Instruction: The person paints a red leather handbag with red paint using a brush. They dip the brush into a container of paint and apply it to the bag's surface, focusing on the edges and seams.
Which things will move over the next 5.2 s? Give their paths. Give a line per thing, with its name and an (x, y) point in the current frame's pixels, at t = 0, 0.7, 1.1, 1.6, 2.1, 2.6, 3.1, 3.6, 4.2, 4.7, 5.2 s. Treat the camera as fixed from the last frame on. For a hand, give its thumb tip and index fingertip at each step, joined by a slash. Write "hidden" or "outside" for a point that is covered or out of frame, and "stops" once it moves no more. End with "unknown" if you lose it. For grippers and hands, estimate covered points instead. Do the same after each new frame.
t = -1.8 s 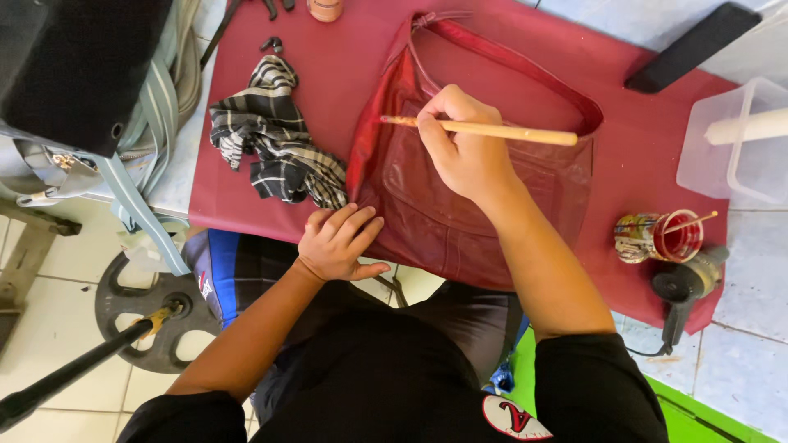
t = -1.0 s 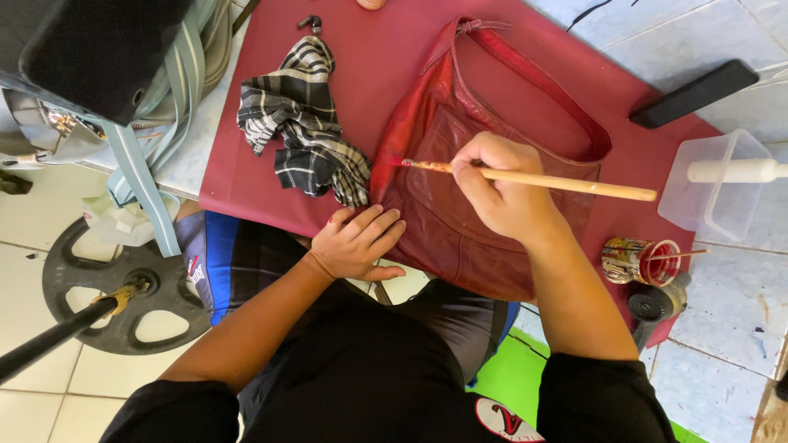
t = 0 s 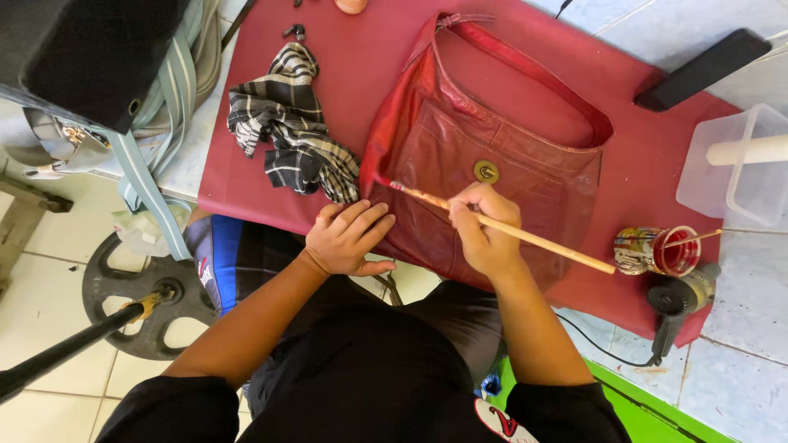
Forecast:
long wooden paintbrush: (495, 224) (485, 231) (500, 238) (485, 202) (468, 201) (494, 214) (500, 229) (491, 223) (510, 230) (770, 414) (692, 318)
left hand: (397, 265)/(394, 219) (397, 263)/(394, 219) (396, 263)/(394, 220) (396, 264)/(392, 221) (395, 265)/(390, 221) (395, 265)/(391, 220) (396, 263)/(393, 220) (394, 262)/(393, 220) (396, 266)/(397, 220) (385, 262)/(382, 216) (351, 242)/(331, 206)
right hand: (455, 200)/(450, 210) (459, 209)/(453, 214) (462, 211)/(457, 221) (419, 188)/(427, 196) (402, 191)/(415, 200) (431, 194)/(438, 206) (461, 205)/(457, 216) (459, 202)/(453, 209) (478, 209)/(473, 215) outside/(772, 416) (694, 295)/(687, 295)

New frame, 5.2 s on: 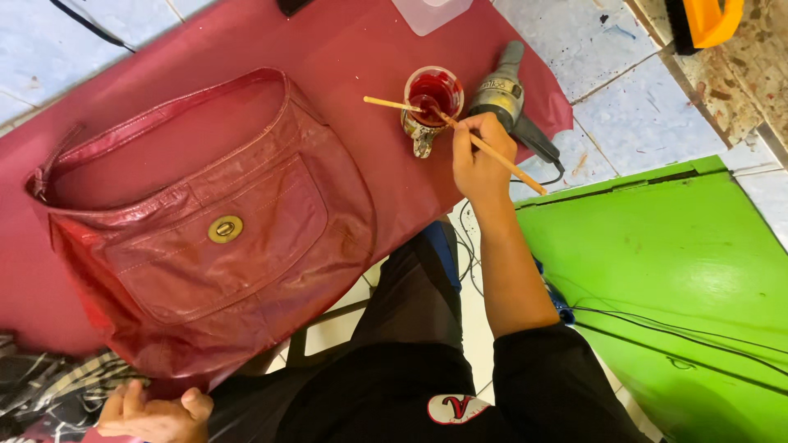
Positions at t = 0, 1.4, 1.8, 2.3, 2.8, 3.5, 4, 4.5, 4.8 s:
long wooden paintbrush: (485, 146) (479, 178) (483, 191) (518, 175) (263, 279) (187, 316) (166, 313) (133, 317) (118, 319)
left hand: (191, 394)/(102, 423) (195, 390)/(140, 382) (193, 392)/(100, 407) (183, 392)/(135, 380) (163, 392)/(130, 392) (165, 396)/(138, 392) stops
right hand: (465, 128)/(462, 134) (469, 152)/(467, 154) (476, 168)/(475, 173) (534, 179)/(533, 184) (232, 287)/(233, 280) (142, 330)/(150, 333) (119, 331)/(129, 328) (91, 339)/(97, 338) (79, 342)/(85, 337)

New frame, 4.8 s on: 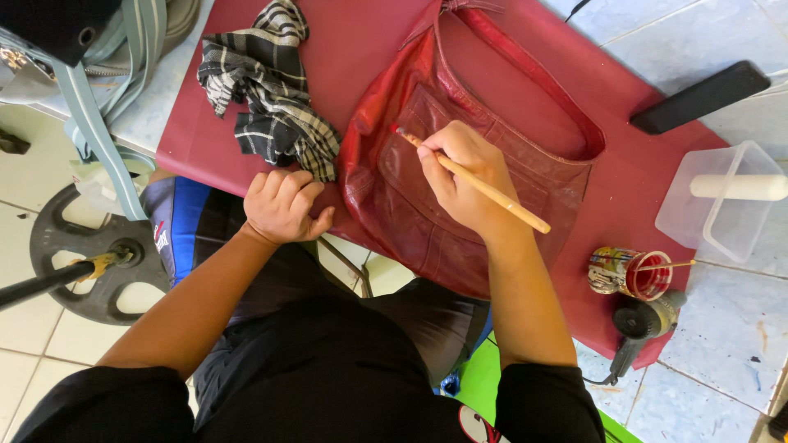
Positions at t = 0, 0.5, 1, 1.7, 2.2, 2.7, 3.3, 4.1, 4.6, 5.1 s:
long wooden paintbrush: (469, 177) (477, 114) (479, 153) (498, 206) (506, 208) (504, 239) (481, 254) (484, 249) (488, 252) (494, 226)
right hand: (424, 149)/(430, 153) (432, 107)/(438, 108) (420, 146)/(425, 147) (453, 179)/(451, 187) (460, 187)/(458, 198) (450, 211)/(449, 223) (430, 218)/(431, 227) (438, 210)/(438, 220) (439, 211)/(440, 222) (421, 201)/(429, 210)

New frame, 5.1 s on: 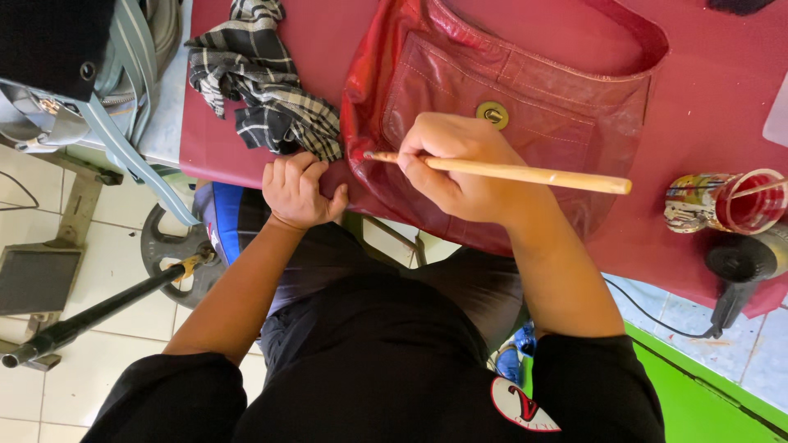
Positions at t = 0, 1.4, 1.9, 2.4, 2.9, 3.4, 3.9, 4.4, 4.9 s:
long wooden paintbrush: (492, 170) (491, 238) (477, 243) (466, 242) (475, 240) (477, 238) (471, 206) (522, 193) (508, 217)
right hand: (403, 157)/(416, 166) (454, 211)/(451, 213) (440, 208)/(438, 213) (422, 202)/(421, 209) (426, 196)/(425, 207) (417, 188)/(422, 201) (406, 163)/(419, 178) (460, 166)/(462, 182) (447, 186)/(449, 201)

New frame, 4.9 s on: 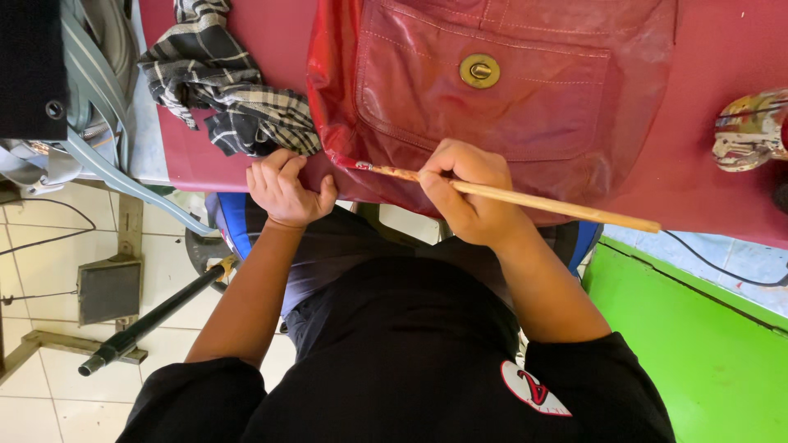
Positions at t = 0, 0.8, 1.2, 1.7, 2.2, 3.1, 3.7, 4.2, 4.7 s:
long wooden paintbrush: (495, 193) (504, 176) (493, 182) (596, 200) (606, 249) (525, 234) (463, 173) (470, 182) (485, 156)
left hand: (330, 182)/(304, 160) (329, 180)/(303, 159) (329, 181)/(302, 160) (324, 187)/(299, 162) (316, 208)/(289, 186) (305, 144)/(292, 127) (312, 157)/(297, 143) (306, 165)/(293, 147) (305, 163)/(292, 148)
right hand: (422, 169)/(427, 185) (455, 150)/(452, 163) (445, 158)/(443, 172) (570, 165)/(561, 168) (600, 235)/(600, 209) (473, 199)/(480, 192) (380, 153)/(378, 160) (388, 155)/(384, 162) (395, 152)/(395, 161)

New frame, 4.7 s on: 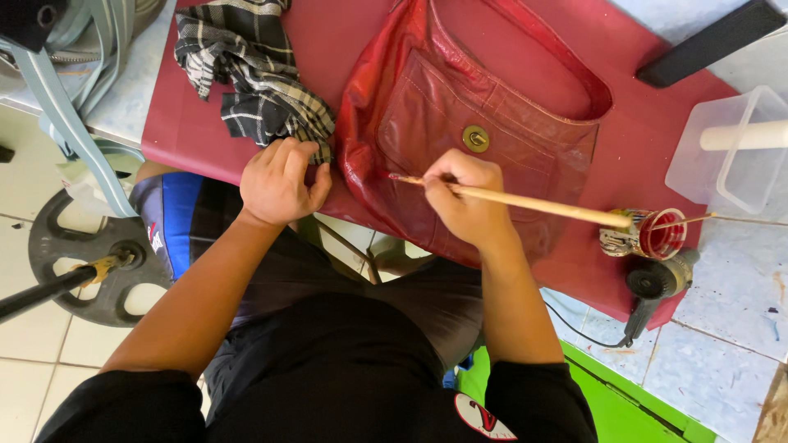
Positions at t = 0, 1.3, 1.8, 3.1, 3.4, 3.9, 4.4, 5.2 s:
long wooden paintbrush: (505, 198) (492, 246) (500, 259) (420, 306) (424, 313) (419, 323) (420, 320) (499, 252)
left hand: (324, 166)/(316, 148) (301, 165)/(300, 155) (304, 164)/(304, 157) (305, 164)/(314, 152) stops
right hand: (427, 177)/(426, 185) (443, 208)/(444, 217) (442, 214)/(446, 224) (383, 239)/(387, 246) (387, 244)/(389, 251) (377, 243)/(381, 251) (381, 240)/(381, 249) (461, 218)/(458, 224)

